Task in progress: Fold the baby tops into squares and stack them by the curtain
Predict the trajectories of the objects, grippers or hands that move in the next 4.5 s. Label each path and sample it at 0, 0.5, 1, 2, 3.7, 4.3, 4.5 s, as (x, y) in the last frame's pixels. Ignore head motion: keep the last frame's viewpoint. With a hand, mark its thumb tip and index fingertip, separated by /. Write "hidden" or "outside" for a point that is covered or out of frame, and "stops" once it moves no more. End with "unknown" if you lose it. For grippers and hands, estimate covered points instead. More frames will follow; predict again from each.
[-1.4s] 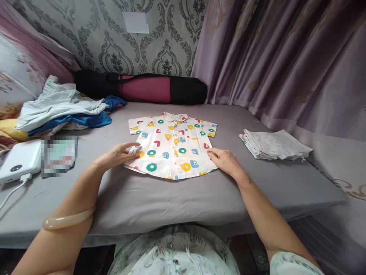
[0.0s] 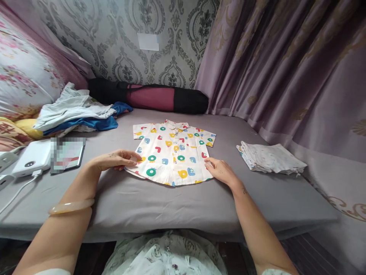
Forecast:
left hand: (137, 164)/(142, 161) (145, 152)/(142, 155) (172, 169)/(172, 154) (209, 141)/(208, 142) (182, 129)/(177, 128) (181, 135)/(182, 133) (192, 160)/(192, 157)
right hand: (207, 164)/(204, 161) (203, 155)/(200, 155) (178, 159)/(178, 150) (209, 159)/(211, 163) (198, 173)/(192, 169) (197, 154)/(194, 158) (188, 135)/(185, 133)

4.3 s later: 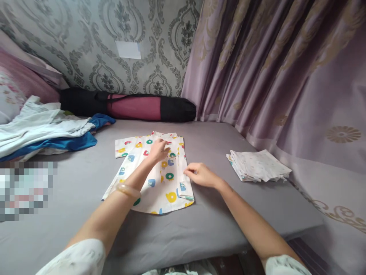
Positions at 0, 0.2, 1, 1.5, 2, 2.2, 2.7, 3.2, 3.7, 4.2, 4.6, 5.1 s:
left hand: (169, 149)/(170, 147) (181, 178)/(181, 174) (184, 193)/(188, 181) (163, 174)/(163, 165) (160, 174)/(159, 166) (158, 173)/(157, 166) (156, 172)/(156, 166) stops
right hand: (186, 172)/(183, 176) (176, 150)/(173, 146) (165, 142)/(170, 136) (159, 143)/(162, 137) (162, 137)/(166, 133) (165, 139)/(171, 135) (150, 140)/(151, 134) (159, 135)/(160, 130) (165, 146)/(166, 140) (171, 155)/(175, 148) (169, 167)/(173, 157) (168, 175)/(171, 163)

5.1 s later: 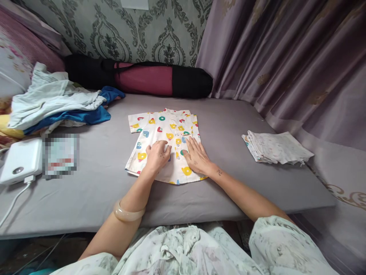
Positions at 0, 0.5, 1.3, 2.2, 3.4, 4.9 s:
white baby shirt with colorful letters: (166, 145) (169, 147) (170, 146) (176, 147) (179, 148) (178, 150)
left hand: (170, 146)/(169, 144) (141, 142)/(138, 143) (140, 147)/(141, 150) (159, 143)/(157, 148) (166, 158)/(167, 151) (163, 160)/(165, 150)
right hand: (183, 151)/(186, 140) (170, 141)/(166, 137) (132, 128)/(130, 124) (170, 117)/(169, 111) (163, 119)/(163, 112) (161, 115)/(164, 110)

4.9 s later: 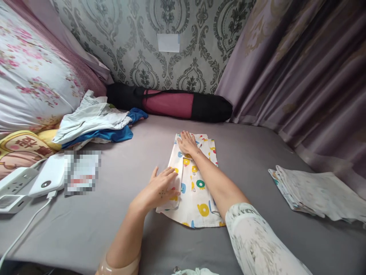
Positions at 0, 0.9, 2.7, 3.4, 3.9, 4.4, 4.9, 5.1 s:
white baby shirt with colorful letters: (193, 179) (194, 175) (195, 178) (195, 177) (195, 170) (195, 165) stops
left hand: (177, 191)/(180, 178) (175, 194)/(179, 185) (180, 219)/(181, 201) (162, 200)/(176, 195) (169, 189)/(170, 189) (169, 181)/(161, 186) (187, 186)/(190, 170) (187, 191)/(190, 173)
right hand: (179, 138)/(181, 133) (194, 142)/(197, 138) (210, 211)/(206, 192) (228, 211)/(212, 198) (223, 197)/(215, 197) (221, 188)/(225, 196) (199, 191)/(193, 173) (195, 198)/(187, 180)

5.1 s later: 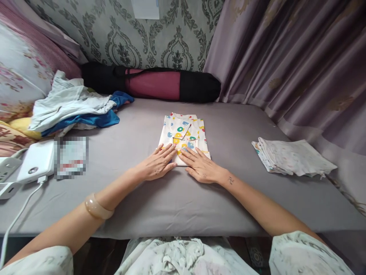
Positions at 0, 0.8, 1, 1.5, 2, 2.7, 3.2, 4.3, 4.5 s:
left hand: (177, 165)/(180, 150) (183, 152)/(183, 141) (184, 154)/(183, 143) (182, 151)/(179, 139) (182, 158)/(181, 148) (178, 158)/(176, 160) (159, 157)/(169, 154) (167, 126)/(166, 128) (166, 123)/(167, 127)

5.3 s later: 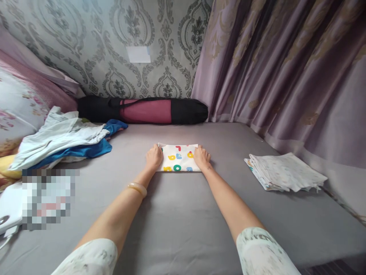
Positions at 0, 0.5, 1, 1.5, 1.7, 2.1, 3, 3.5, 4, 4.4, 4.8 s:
left hand: (161, 148)/(158, 149) (160, 147)/(157, 149) (172, 149)/(170, 144) (175, 153)/(173, 147) (174, 151)/(169, 145) (171, 152)/(166, 145) (175, 156)/(172, 153) (173, 152)/(172, 145) (173, 151)/(171, 145) (172, 152)/(169, 146) (169, 152)/(165, 146)
right hand: (197, 149)/(198, 151) (197, 149)/(199, 151) (183, 147)/(183, 143) (178, 153)/(177, 147) (181, 151)/(184, 146) (189, 152)/(193, 146) (178, 155)/(179, 149) (176, 153)/(175, 145) (179, 151)/(179, 145) (181, 151)/(182, 145) (186, 151)/(189, 145)

